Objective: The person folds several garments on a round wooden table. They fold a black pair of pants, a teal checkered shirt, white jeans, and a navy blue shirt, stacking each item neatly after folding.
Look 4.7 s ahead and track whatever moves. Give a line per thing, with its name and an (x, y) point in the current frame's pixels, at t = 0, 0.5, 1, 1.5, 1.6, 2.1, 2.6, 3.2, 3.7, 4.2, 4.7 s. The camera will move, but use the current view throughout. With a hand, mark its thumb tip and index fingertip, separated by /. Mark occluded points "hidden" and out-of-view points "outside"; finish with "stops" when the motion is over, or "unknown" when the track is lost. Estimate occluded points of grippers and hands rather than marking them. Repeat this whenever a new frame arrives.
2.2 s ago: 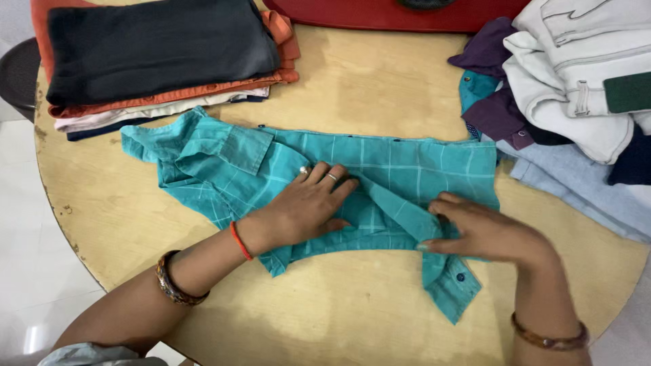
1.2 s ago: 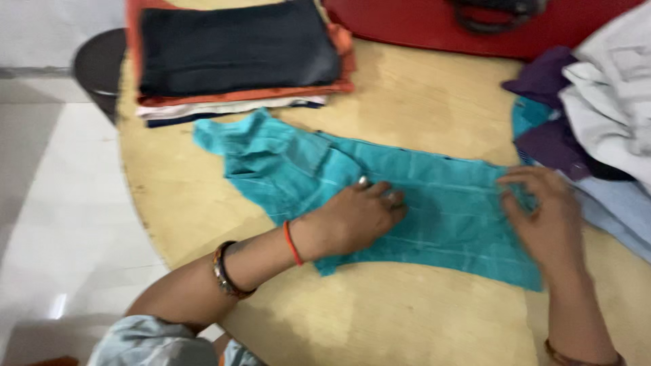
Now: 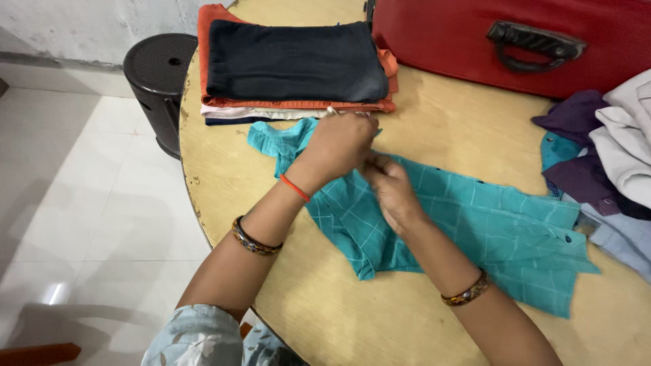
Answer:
left hand: (374, 137)/(367, 137) (427, 200)/(457, 180) (441, 257)/(454, 224) (405, 237)/(432, 208) (396, 216)/(415, 189) (364, 193)/(375, 184) (346, 178)/(357, 166) (423, 280)/(447, 242) (437, 291)/(459, 261) (440, 293)/(462, 263) (435, 293)/(453, 272)
right hand: (364, 166)/(359, 153) (553, 190)/(566, 186) (614, 241)/(616, 222) (576, 255)/(592, 242) (575, 252)/(592, 245) (587, 242)/(593, 227) (582, 245)/(607, 235) (490, 238)/(483, 227) (469, 202)/(467, 199) (385, 196)/(390, 196) (287, 145)/(293, 137)

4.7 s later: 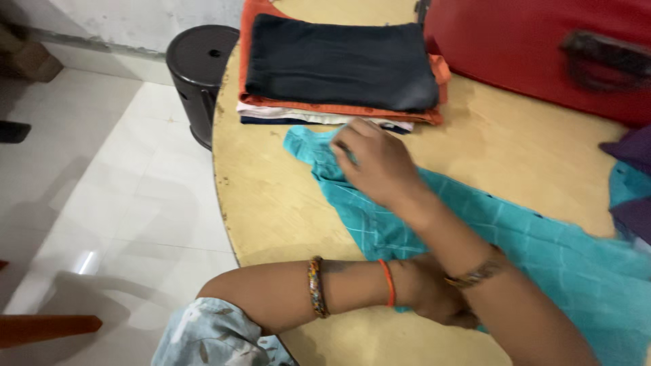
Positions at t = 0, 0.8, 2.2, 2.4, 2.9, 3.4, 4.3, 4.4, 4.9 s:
teal checkered shirt: (458, 232) (465, 230) (446, 238) (480, 265) (556, 286) (540, 275) (564, 281) (555, 276) (508, 239)
left hand: (477, 327)/(498, 306) (375, 208)/(398, 174) (444, 276)/(449, 227) (490, 310)/(505, 254) (560, 301)/(585, 266) (564, 331)/(588, 295) (579, 322)/(590, 306) (579, 270)/(586, 267) (468, 131)/(474, 159)
right hand: (334, 153)/(340, 145) (357, 124)/(351, 117) (527, 258)/(547, 221) (561, 315)/(597, 282) (642, 357)/outside outside outside outside (485, 186)/(522, 154)

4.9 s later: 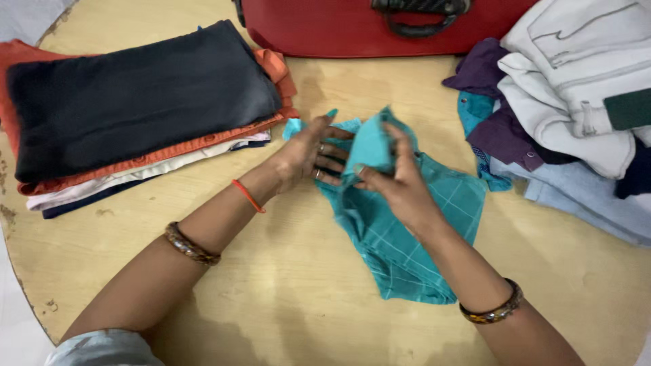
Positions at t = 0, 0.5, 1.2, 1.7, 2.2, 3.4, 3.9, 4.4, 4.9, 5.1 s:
teal checkered shirt: (402, 208) (394, 199) (390, 207) (389, 203) (388, 196) (417, 210) (384, 192) (186, 92) (150, 87) (151, 90)
left hand: (329, 114)/(350, 136) (348, 158)/(349, 108) (376, 203)/(382, 162) (390, 223)/(406, 192) (478, 249)/(461, 227) (361, 194)/(326, 145) (301, 195)/(306, 123) (61, 107)/(52, 47) (58, 112)/(33, 72) (71, 127)/(45, 66)
right hand: (361, 167)/(384, 121) (425, 241)/(432, 187) (417, 277)/(429, 208) (476, 242)/(483, 205) (513, 212)/(463, 211) (512, 212)/(498, 199) (453, 187)/(467, 148) (259, 66)/(277, 19) (226, 51)/(263, 7) (205, 76)/(213, 24)

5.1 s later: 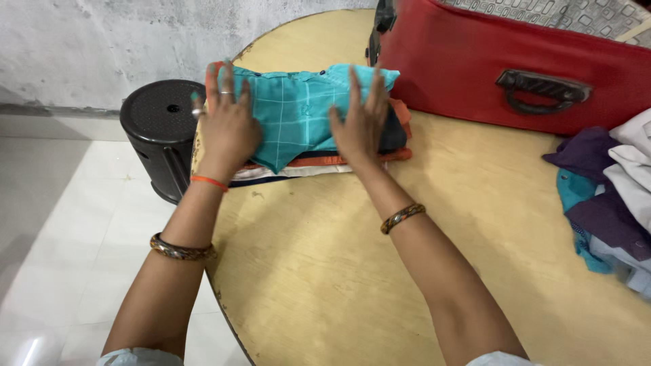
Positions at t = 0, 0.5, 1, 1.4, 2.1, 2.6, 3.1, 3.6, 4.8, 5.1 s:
teal checkered shirt: (297, 110) (316, 102) stops
white jeans: (631, 163) (631, 163) (631, 163) outside outside outside (562, 174) (549, 177) (637, 289) (626, 282)
left hand: (242, 124)/(243, 81) (432, 156)/(451, 124) outside outside (553, 212)/(567, 205) (565, 312)/(551, 207) (410, 162)/(409, 152) (424, 186)/(423, 165) (439, 200)/(481, 162) (441, 202)/(471, 170)
right hand: (337, 108)/(359, 74) (444, 154)/(457, 125) outside outside outside (600, 271)/outside (598, 229)/outside (618, 187)/(641, 158) outside outside

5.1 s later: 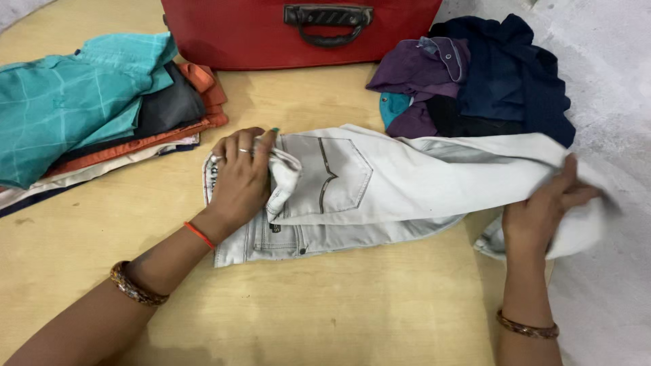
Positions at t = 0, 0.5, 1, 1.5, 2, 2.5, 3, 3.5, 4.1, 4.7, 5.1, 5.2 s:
left hand: (262, 169)/(271, 130) (250, 152)/(272, 116) (249, 154)/(269, 117) (245, 155)/(265, 115) (243, 159)/(261, 118) (247, 154)/(259, 115) (249, 159)/(251, 123) (238, 142)/(232, 124) (214, 151)/(236, 143) (206, 137)/(227, 122) (229, 164)/(216, 143) (230, 164)/(211, 139)
right hand: (516, 182)/(577, 162) (548, 199)/(566, 180) (587, 209)/(608, 205) (591, 201)/(595, 198) (471, 200)/(461, 207) (573, 199)/(584, 196) (495, 218)/(484, 202) (547, 215)/(553, 209) (591, 172)/(600, 169) (357, 214)/(349, 187) (364, 229)/(348, 214) (363, 229)/(348, 214)

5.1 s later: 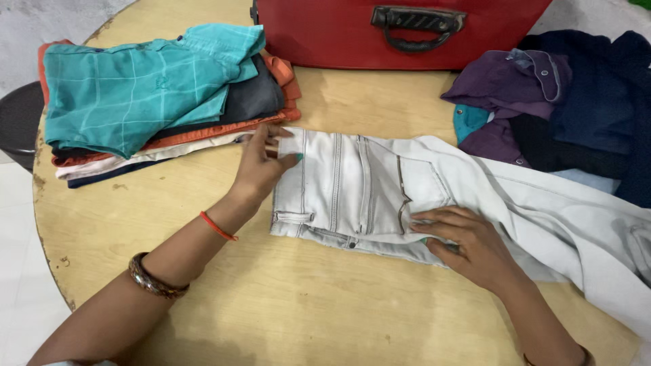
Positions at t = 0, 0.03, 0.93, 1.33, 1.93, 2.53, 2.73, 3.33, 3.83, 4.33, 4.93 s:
white jeans: (458, 203) (458, 204) (445, 201) (442, 205) (418, 198) (431, 206) (428, 204) (452, 202) (457, 213) (470, 207) (460, 207)
left hand: (297, 159)/(286, 136) (298, 159)/(282, 132) (281, 176)/(296, 132) (417, 204)/(442, 181) (529, 219)/(593, 193) (558, 231)/(599, 190) (555, 232)/(602, 204) (624, 269)/outside outside outside outside
right hand: (430, 244)/(414, 226) (429, 245)/(414, 226) (583, 207)/(597, 201) outside/(645, 192) (644, 247)/outside outside outside outside outside outside (630, 205)/outside

